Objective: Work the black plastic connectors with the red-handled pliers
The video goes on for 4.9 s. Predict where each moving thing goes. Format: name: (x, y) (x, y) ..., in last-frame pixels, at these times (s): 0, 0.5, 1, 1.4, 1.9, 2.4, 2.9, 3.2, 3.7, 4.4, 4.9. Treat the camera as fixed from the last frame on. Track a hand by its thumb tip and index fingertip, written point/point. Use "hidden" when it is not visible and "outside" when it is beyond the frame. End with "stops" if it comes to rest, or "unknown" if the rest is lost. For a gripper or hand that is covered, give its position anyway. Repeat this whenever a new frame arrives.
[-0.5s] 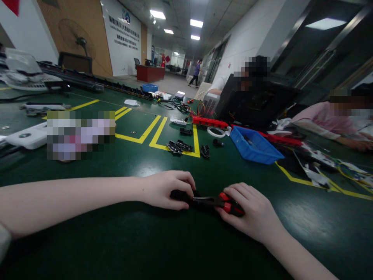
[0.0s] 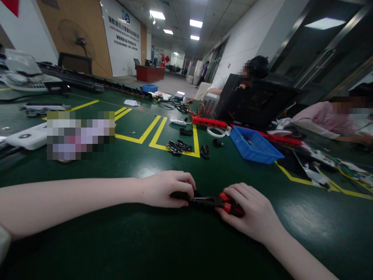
black plastic connector: (186, 196) (186, 197) (186, 197) (185, 195) (185, 197) (192, 197) (195, 196) (191, 195) (186, 195) stops
left hand: (185, 204)/(191, 200) (185, 204)/(190, 200) (185, 203)/(190, 200) (185, 202)/(189, 198) (187, 202)/(188, 196) (185, 201)/(186, 198) (185, 201)/(188, 198) (187, 199)/(187, 195) (186, 200)/(186, 196) (186, 199)/(186, 196) (186, 196)/(188, 198)

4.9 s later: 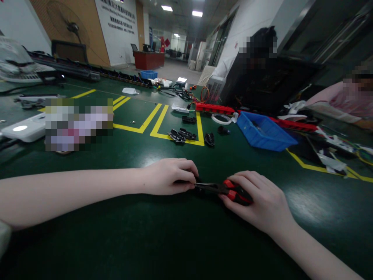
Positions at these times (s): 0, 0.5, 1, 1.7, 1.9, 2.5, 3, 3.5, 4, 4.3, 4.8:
left hand: (191, 186)/(193, 188) (192, 185)/(196, 188) (192, 187)/(195, 189) (193, 194)/(195, 194) (193, 194)/(195, 194) (193, 193)/(195, 194) (192, 193)/(195, 191) (189, 192)/(191, 186) (189, 191)/(198, 184) stops

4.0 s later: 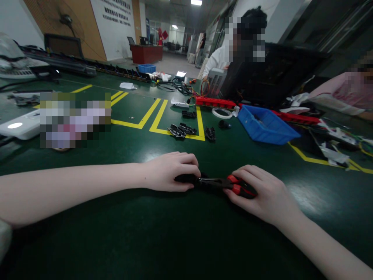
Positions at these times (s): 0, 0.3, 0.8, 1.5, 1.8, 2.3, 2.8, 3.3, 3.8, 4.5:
left hand: (190, 186)/(199, 179) (191, 186)/(202, 180) (191, 185)/(200, 181) (190, 183)/(199, 179) (190, 182)/(197, 179) (192, 183)/(196, 181) (192, 183)/(195, 180) (191, 184)/(198, 183) (192, 187)/(198, 184) (192, 194)/(199, 189)
right hand: (229, 187)/(232, 178) (231, 188)/(234, 177) (229, 186)/(234, 177) (228, 186)/(233, 179) (227, 187)/(231, 180) (225, 189)/(230, 182) (228, 186)/(232, 177) (227, 187)/(229, 170) (226, 186)/(230, 176) (225, 184)/(229, 183)

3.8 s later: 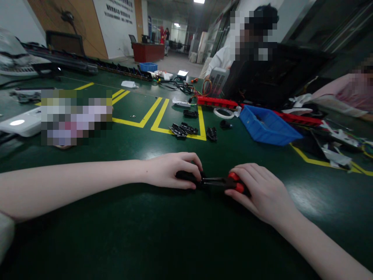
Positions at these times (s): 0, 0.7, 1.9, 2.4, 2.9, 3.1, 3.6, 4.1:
right hand: (227, 186)/(232, 176) (227, 184)/(230, 183) (228, 185)/(233, 186) (229, 183)/(232, 183) (228, 185)/(231, 183) (228, 186)/(233, 185) stops

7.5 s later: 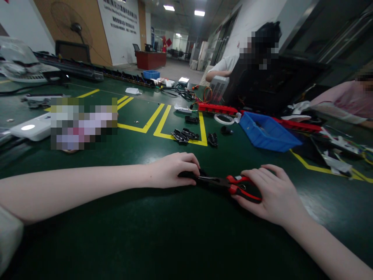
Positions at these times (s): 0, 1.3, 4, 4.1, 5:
red-handled needle-nose pliers: (230, 184) (230, 186) (237, 181) (238, 182) (232, 185)
right hand: (235, 192)/(240, 177) (236, 194)/(242, 176) (242, 186)/(249, 170) (243, 187)/(249, 171) (236, 191)/(242, 174)

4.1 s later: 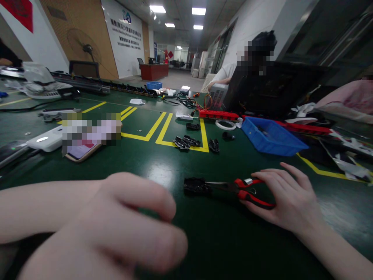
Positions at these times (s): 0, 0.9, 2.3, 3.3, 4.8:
black plastic connector: (196, 187) (193, 187) (197, 178) (194, 179) (193, 179)
left hand: (105, 260)/(122, 272) (194, 195)/(200, 190) (198, 183)/(203, 181) (198, 187)/(204, 182) (199, 188)/(203, 184)
right hand: (245, 194)/(250, 177) (239, 199)/(243, 181) (237, 198)/(242, 183) (238, 198)/(242, 184) (237, 197)/(243, 179)

